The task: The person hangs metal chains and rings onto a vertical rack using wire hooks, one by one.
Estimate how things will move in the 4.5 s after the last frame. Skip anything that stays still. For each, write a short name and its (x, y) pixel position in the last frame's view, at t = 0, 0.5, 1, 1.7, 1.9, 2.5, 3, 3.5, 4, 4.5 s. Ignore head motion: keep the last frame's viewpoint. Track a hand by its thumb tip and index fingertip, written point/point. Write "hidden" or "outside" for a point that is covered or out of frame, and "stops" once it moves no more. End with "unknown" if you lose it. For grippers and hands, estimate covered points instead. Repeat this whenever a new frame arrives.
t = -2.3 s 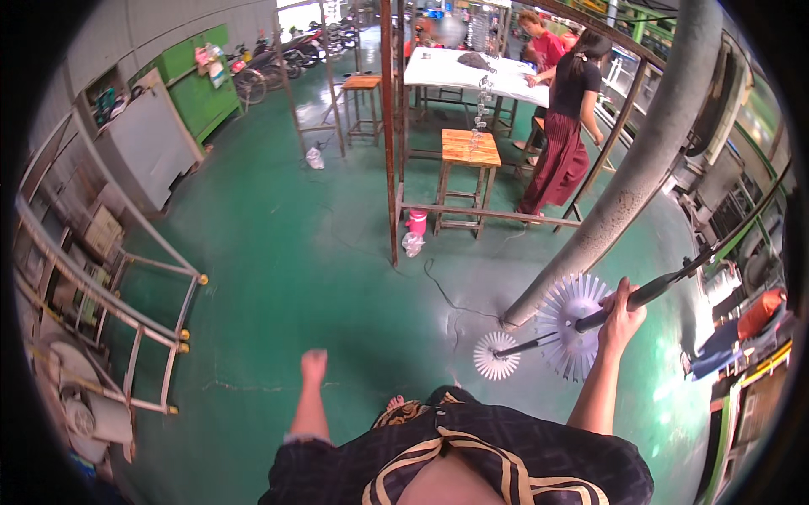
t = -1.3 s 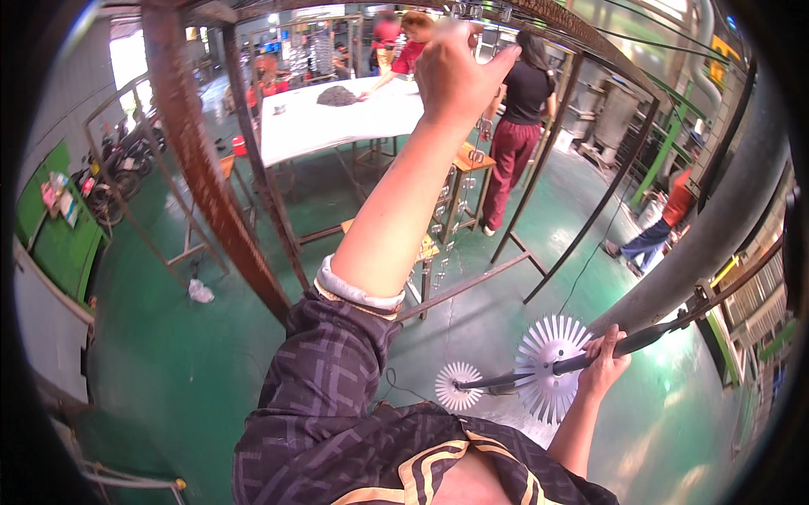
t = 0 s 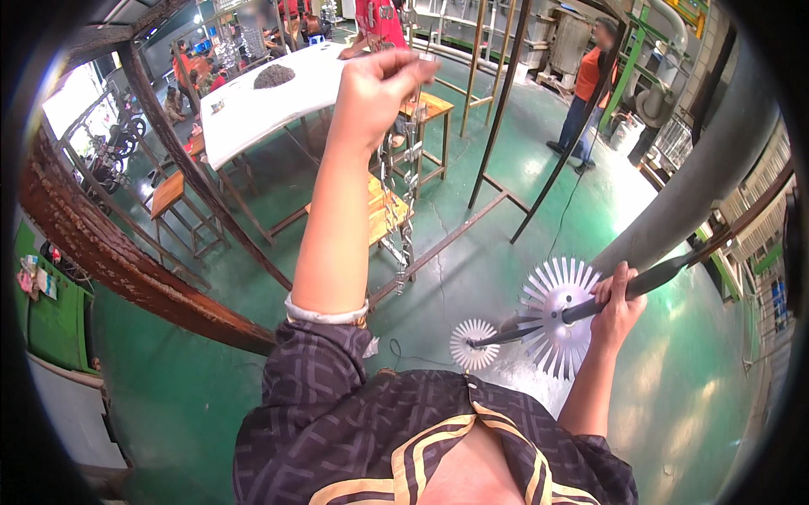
black rod rack with two slotted metal discs: (569, 316) (570, 305) (570, 305) (559, 305) (558, 304) (556, 304) (555, 303) (558, 306) (566, 303) (576, 309)
chain of metal rings on wire: (407, 202) (446, 293) (470, 333) (468, 331) (469, 331) (459, 337) (459, 333) (459, 336) (454, 312) (416, 191)
left hand: (433, 66)/(432, 62) (462, 265)/(466, 260) (487, 315)/(493, 312) (492, 326)/(497, 322) (491, 323)/(497, 320) (489, 326)/(497, 322) (488, 323)/(494, 318) (488, 323)/(495, 317) (479, 289)/(482, 283) (442, 23)/(437, 26)
right hand: (623, 265)/(617, 287) (630, 247)/(621, 275) (625, 245)/(619, 276) (628, 232)/(622, 266) (625, 227)/(621, 261) (625, 230)/(620, 257) (626, 225)/(621, 257) (630, 225)/(626, 257) (630, 231)/(626, 260) (634, 244)/(630, 269)

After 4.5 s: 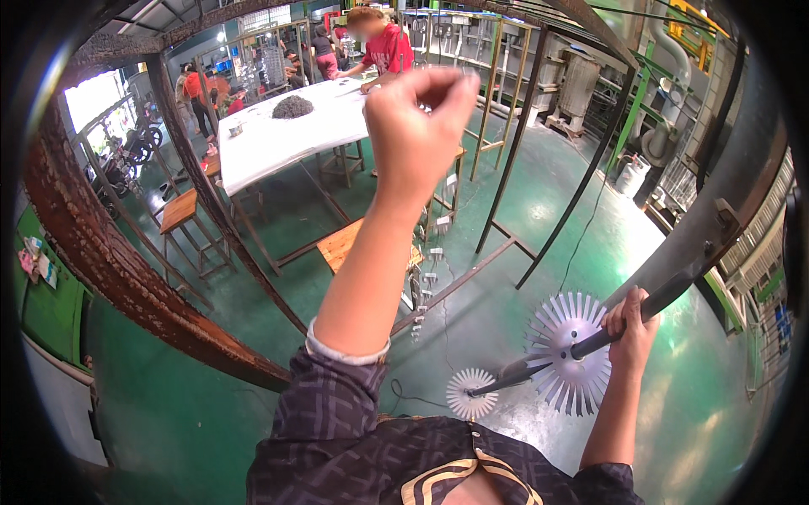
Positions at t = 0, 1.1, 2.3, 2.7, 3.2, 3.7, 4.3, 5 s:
black rod rack with two slotted metal discs: (579, 351) (579, 352) (578, 349) (578, 350) (580, 351) (582, 351) (581, 348) (556, 368)
chain of metal rings on wire: (436, 240) (436, 178) (445, 182) (433, 182) (428, 191) (438, 248) (484, 361) (443, 347)
left hand: (469, 81)/(463, 83) outside (461, 14)/(445, 15) (440, 6)/(443, 12) (434, 1)/(436, 4) (459, 109)/(463, 107) (498, 341)/(500, 342) (444, 329)/(447, 329)
right hand: (636, 288)/(631, 312) (630, 291)/(626, 316) (627, 290)/(622, 315) (627, 289)/(623, 314) (633, 289)/(629, 314) (641, 286)/(636, 313) (645, 283)/(635, 314) (614, 330)/(607, 354)

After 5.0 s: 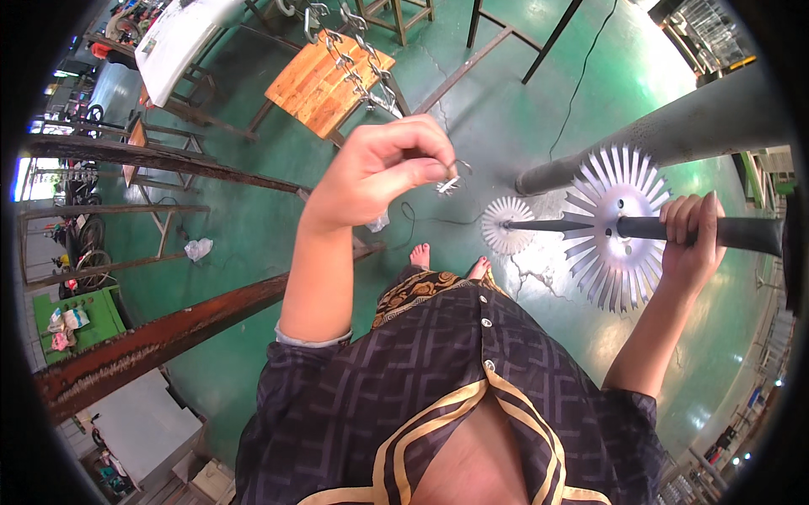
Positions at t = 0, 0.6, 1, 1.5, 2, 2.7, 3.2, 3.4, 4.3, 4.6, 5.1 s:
black rod rack with two slotted metal discs: (624, 227) (603, 239) (609, 245) (601, 244) (596, 244) (591, 251) stops
chain of metal rings on wire: (447, 186) (393, 181) (342, 105) (281, 30) hidden hidden outside outside outside stops
left hand: (439, 173)/(446, 171) (358, 151)/(355, 152) (259, 48)/(265, 46) unknown
right hand: (712, 195)/(697, 227) (649, 219)/(645, 240) (643, 218)/(638, 237) (634, 222)/(628, 238) (620, 222)/(617, 237) (613, 227)/(611, 240) (619, 229)/(614, 243) stops

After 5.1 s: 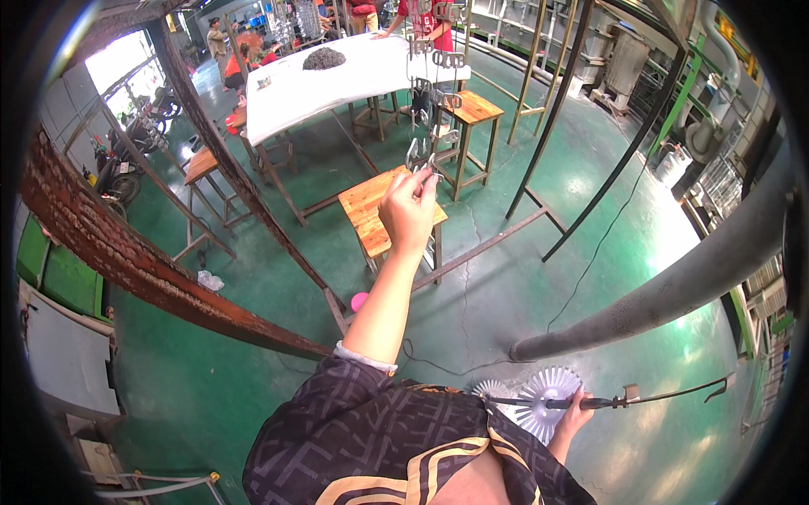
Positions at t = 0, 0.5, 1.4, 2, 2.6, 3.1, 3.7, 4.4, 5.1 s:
chain of metal rings on wire: (442, 136) (443, 137) (434, 145) (434, 166) (436, 138) (438, 136) (445, 135) (455, 137) (445, 140)
left hand: (435, 180)/(429, 174) (436, 181)/(431, 179) (427, 191)/(424, 188) (414, 197)/(412, 193) (417, 146)/(413, 142) (432, 152)/(427, 150) (443, 155)/(439, 154) (457, 162)/(455, 157) (447, 157)/(443, 154)

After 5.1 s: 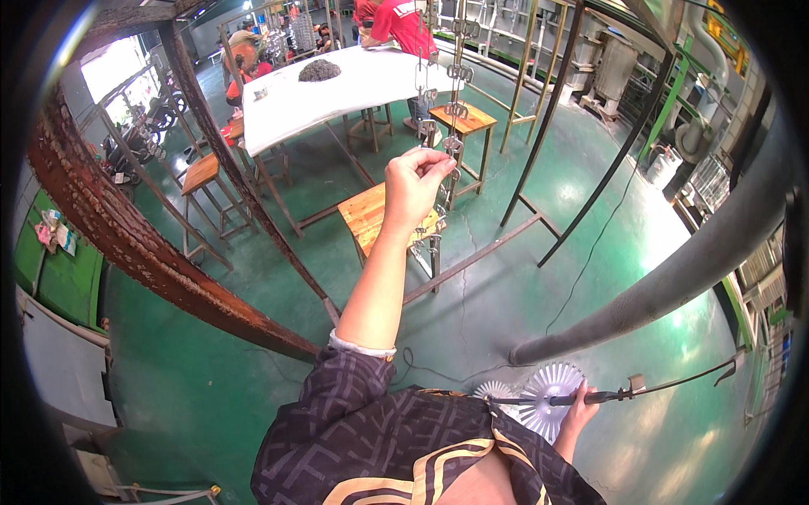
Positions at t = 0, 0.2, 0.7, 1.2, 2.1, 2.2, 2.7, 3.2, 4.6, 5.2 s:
chain of metal rings on wire: (451, 146) (453, 146) (452, 144) (450, 144) (447, 149) (444, 149) (442, 151) (437, 147) (436, 199) hidden
small wire hook: hidden hidden hidden hidden hidden hidden hidden (447, 189) (393, 328) (380, 438)
left hand: (452, 163)/(448, 160) (451, 162)/(447, 160) (456, 163)/(453, 160) (449, 161)/(444, 158) (445, 177)/(443, 170) (443, 184)/(439, 176) (452, 190)/(440, 192) (460, 187)/(448, 188) (394, 336)/(388, 333) (381, 439)/(375, 441)

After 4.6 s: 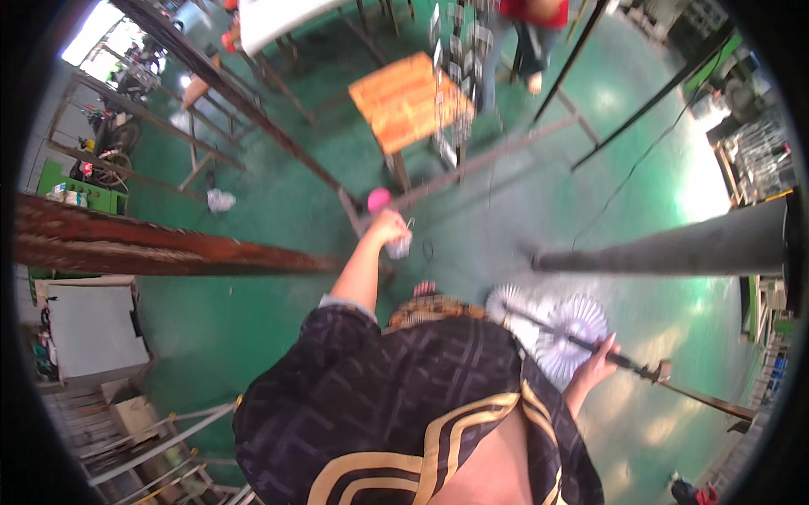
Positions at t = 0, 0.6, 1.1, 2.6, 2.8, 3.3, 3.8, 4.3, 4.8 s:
black rod rack with two slotted metal discs: (575, 340) (573, 340) (571, 346) (572, 357) (570, 358) (563, 356) (523, 347) (478, 360) (381, 389)
small wire hook: (410, 226) (391, 344) (401, 393) (402, 430) (398, 431) (380, 438) (395, 437) (401, 451) (387, 465)
left hand: (410, 236)/(404, 232) (391, 346)/(386, 347) (399, 392)/(400, 396) (402, 433)/(399, 436) (401, 433)/(397, 436) (380, 438)/(376, 439) (399, 438)/(396, 440) (397, 453)/(403, 452) (380, 465)/(382, 463)
right hand: (612, 338)/(601, 347) (614, 337)/(605, 348) (607, 337)/(601, 348) (601, 351)/(604, 346) (598, 350)/(601, 344) (591, 351)/(594, 347) (544, 332)/(550, 324) (500, 350)/(504, 341) (383, 377)/(392, 374)

